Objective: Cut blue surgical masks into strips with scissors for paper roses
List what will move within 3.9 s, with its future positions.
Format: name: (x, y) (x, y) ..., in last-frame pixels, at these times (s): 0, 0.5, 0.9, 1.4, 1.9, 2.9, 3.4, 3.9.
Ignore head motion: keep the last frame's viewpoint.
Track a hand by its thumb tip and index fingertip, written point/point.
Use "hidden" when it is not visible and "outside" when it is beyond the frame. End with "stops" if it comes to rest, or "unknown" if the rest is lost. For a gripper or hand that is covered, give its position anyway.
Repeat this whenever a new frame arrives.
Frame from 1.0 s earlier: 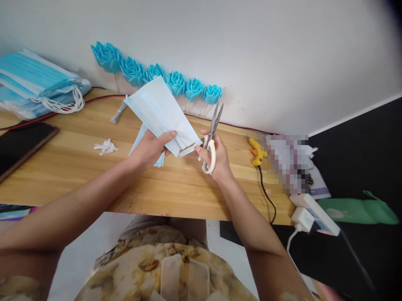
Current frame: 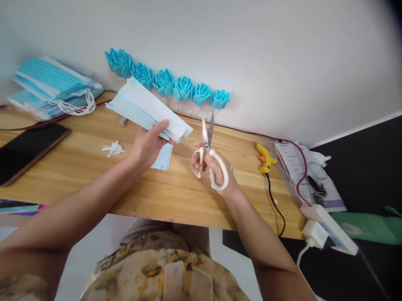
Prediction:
blue and white surgical mask without ear loops: (148, 110) (160, 118) (165, 127) (171, 133) (172, 135) (159, 111) (152, 99) hidden
white-handled scissors: (207, 153) (200, 155) (205, 152) (209, 150) (211, 149) (200, 156) (194, 159) (191, 159)
left hand: (172, 120)/(168, 118) (184, 129)/(183, 130) (190, 136)/(190, 140) (191, 139)/(193, 142) (192, 139)/(194, 141) (179, 124)/(175, 119) (175, 120)/(168, 117) unknown
right hand: (203, 154)/(194, 146) (197, 155)/(187, 152) (201, 151)/(195, 153) (206, 148)/(199, 152) (210, 147)/(201, 159) (196, 156)/(187, 149) (189, 162)/(181, 154) (186, 164)/(179, 154)

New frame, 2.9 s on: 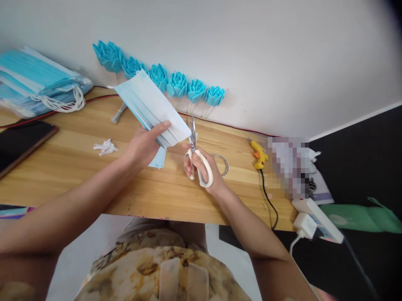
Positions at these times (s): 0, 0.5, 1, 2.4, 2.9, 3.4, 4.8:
blue and white surgical mask without ear loops: (153, 108) (145, 94) hidden (151, 106) (151, 106) (150, 105) (150, 101)
white-handled scissors: (195, 153) (189, 156) (186, 156) (188, 156) stops
right hand: (191, 153)/(182, 147) (184, 160)/(176, 151) (180, 162)/(174, 152) (181, 160)/(177, 152) (181, 161)/(177, 152) (180, 161)/(177, 156) (184, 160)/(176, 152)

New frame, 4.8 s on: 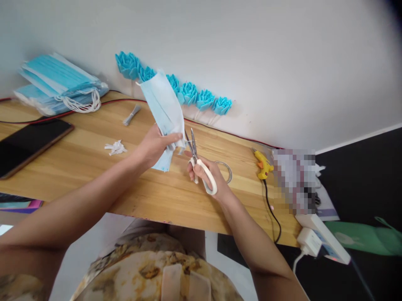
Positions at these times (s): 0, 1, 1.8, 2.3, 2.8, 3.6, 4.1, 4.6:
blue and white surgical mask without ear loops: (164, 108) (153, 102) (149, 103) (155, 103) (175, 117) (179, 121) stops
white-handled scissors: (196, 160) (192, 166) (199, 177) (196, 163) (197, 159) stops
left hand: (186, 135)/(180, 130) (175, 122)/(166, 120) (166, 116)/(158, 108) (171, 118)/(165, 110) (184, 134)/(181, 127) (187, 140)/(186, 134) stops
right hand: (192, 165)/(183, 157) (187, 173)/(177, 163) (211, 186)/(181, 180) (195, 168)/(182, 160) (195, 164)/(184, 158) (196, 163)/(189, 159) stops

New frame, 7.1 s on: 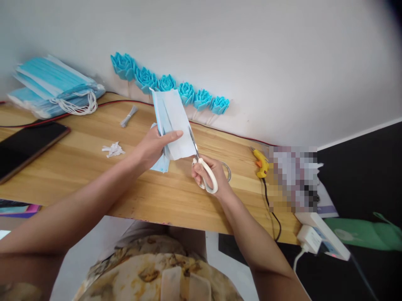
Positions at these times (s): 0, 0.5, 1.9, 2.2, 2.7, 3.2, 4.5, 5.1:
blue and white surgical mask without ear loops: (173, 124) (169, 123) (177, 127) (172, 122) (172, 122) (179, 130) stops
left hand: (187, 133)/(185, 128) (185, 135)/(182, 129) (190, 145)/(183, 135) (188, 140)/(182, 131) (187, 137)/(180, 128) (189, 145)/(181, 133) stops
right hand: (191, 163)/(193, 170) (192, 168)/(188, 169) (191, 165)/(188, 167) (191, 166)/(187, 167) (191, 165)/(184, 166) (193, 164)/(185, 161) (192, 163)/(191, 168) (189, 165)/(193, 169)

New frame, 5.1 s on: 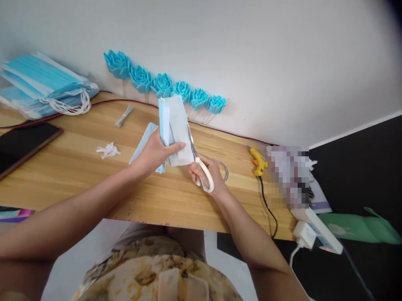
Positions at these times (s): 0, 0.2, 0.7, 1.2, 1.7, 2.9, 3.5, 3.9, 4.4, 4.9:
blue and white surgical mask without ear loops: (175, 130) (175, 130) (170, 131) (172, 132) (173, 135) (177, 138) (177, 139) (177, 139) (172, 139) (173, 139)
right hand: (185, 164)/(190, 168) (185, 164)/(191, 170) (183, 165)/(183, 164) (187, 165)/(183, 166) (187, 165)/(182, 166) (189, 162)/(189, 169) (188, 162)/(190, 169) (185, 165)/(188, 168) (184, 166)/(182, 161) (188, 166)/(182, 163)

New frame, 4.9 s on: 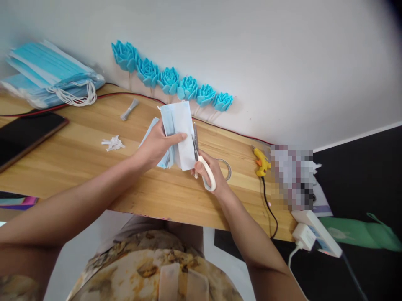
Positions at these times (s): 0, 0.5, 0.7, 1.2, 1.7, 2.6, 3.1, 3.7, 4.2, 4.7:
blue and white surgical mask without ear loops: (178, 135) (182, 139) (183, 141) (184, 141) (184, 141) (184, 142) (182, 143) (183, 147) stops
left hand: (190, 135)/(185, 124) (192, 139)/(185, 128) (193, 141)/(185, 128) (192, 141)/(185, 129) (193, 141)/(185, 130) (193, 142)/(185, 129) (191, 136)/(186, 125) (190, 141)/(188, 116) (190, 142)/(188, 119) (192, 142)/(189, 121)
right hand: (194, 162)/(186, 159) (194, 162)/(185, 155) (193, 161)/(185, 156) (192, 159)/(184, 150) (192, 159)/(187, 155) (191, 159)/(188, 160) (190, 160)/(187, 161) (189, 161)/(183, 154) (191, 160)/(185, 156) (191, 160)/(186, 159)

